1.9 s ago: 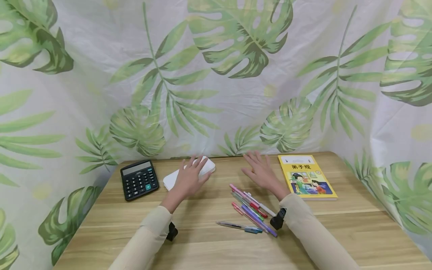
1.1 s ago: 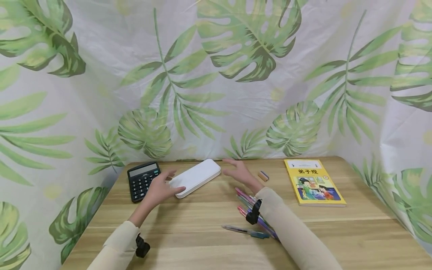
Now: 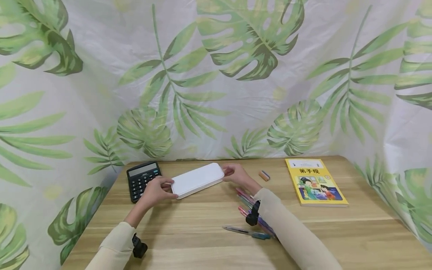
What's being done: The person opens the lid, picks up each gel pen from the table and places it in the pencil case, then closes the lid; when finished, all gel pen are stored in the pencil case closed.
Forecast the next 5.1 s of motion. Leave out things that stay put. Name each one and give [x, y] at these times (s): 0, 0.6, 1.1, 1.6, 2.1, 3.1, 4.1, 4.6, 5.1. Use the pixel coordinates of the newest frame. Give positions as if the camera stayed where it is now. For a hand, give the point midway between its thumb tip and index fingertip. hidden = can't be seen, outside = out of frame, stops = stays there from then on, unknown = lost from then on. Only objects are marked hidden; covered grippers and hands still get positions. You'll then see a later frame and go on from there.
white plastic pencil case: [197, 180] [205, 192] [207, 196] stops
left hand: [170, 190] [175, 194] stops
right hand: [215, 173] [224, 190] [226, 195] [226, 196] [226, 198] [213, 195] [200, 199] stops

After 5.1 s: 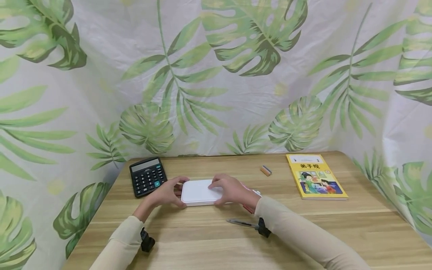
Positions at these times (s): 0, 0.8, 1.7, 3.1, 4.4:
right hand: [204, 195] [204, 195] [205, 196] [210, 185] [209, 163]

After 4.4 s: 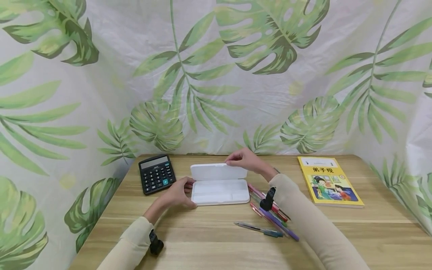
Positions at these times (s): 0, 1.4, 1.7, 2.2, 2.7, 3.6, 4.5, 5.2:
right hand: [218, 163] [223, 157] [223, 157] [224, 157] [225, 158] [263, 183] [266, 198] [268, 197]

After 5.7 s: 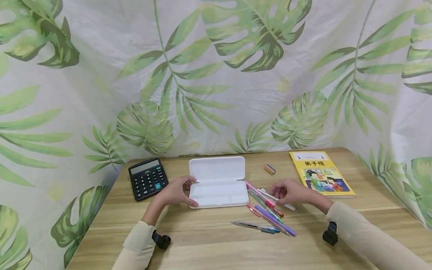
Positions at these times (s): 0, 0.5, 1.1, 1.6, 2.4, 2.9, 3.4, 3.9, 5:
white gel pen: [277, 200] [277, 196] [274, 187] [260, 178] [232, 167] [220, 175] [217, 183] [216, 185] [218, 194]
right hand: [264, 198] [266, 194] [264, 185] [250, 175] [225, 167] [212, 174] [210, 183] [211, 184] [223, 181]

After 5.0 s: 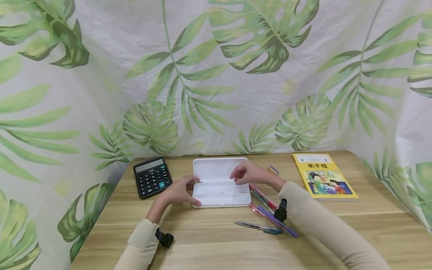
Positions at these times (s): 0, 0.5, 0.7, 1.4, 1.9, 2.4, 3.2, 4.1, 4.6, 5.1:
pink gel pen: [263, 197] [263, 197] [263, 197] [263, 194] [265, 191] [264, 190] [266, 187] [257, 177] [239, 171] [221, 178]
right hand: [226, 181] [246, 185] [250, 188] [253, 192] [256, 190] [256, 190] [259, 186] [251, 178] [234, 172] [217, 178]

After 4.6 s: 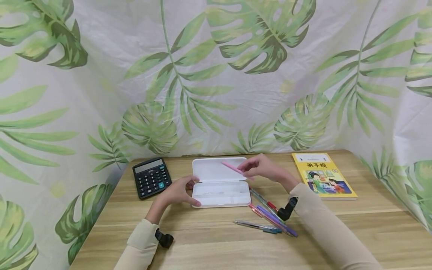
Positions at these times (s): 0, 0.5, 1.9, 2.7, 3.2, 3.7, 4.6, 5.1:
pink gel pen: [238, 171] [221, 177] [224, 190] stops
right hand: [233, 172] [217, 178] [220, 184] [234, 185] [252, 193] [256, 199] [261, 196] [263, 197]

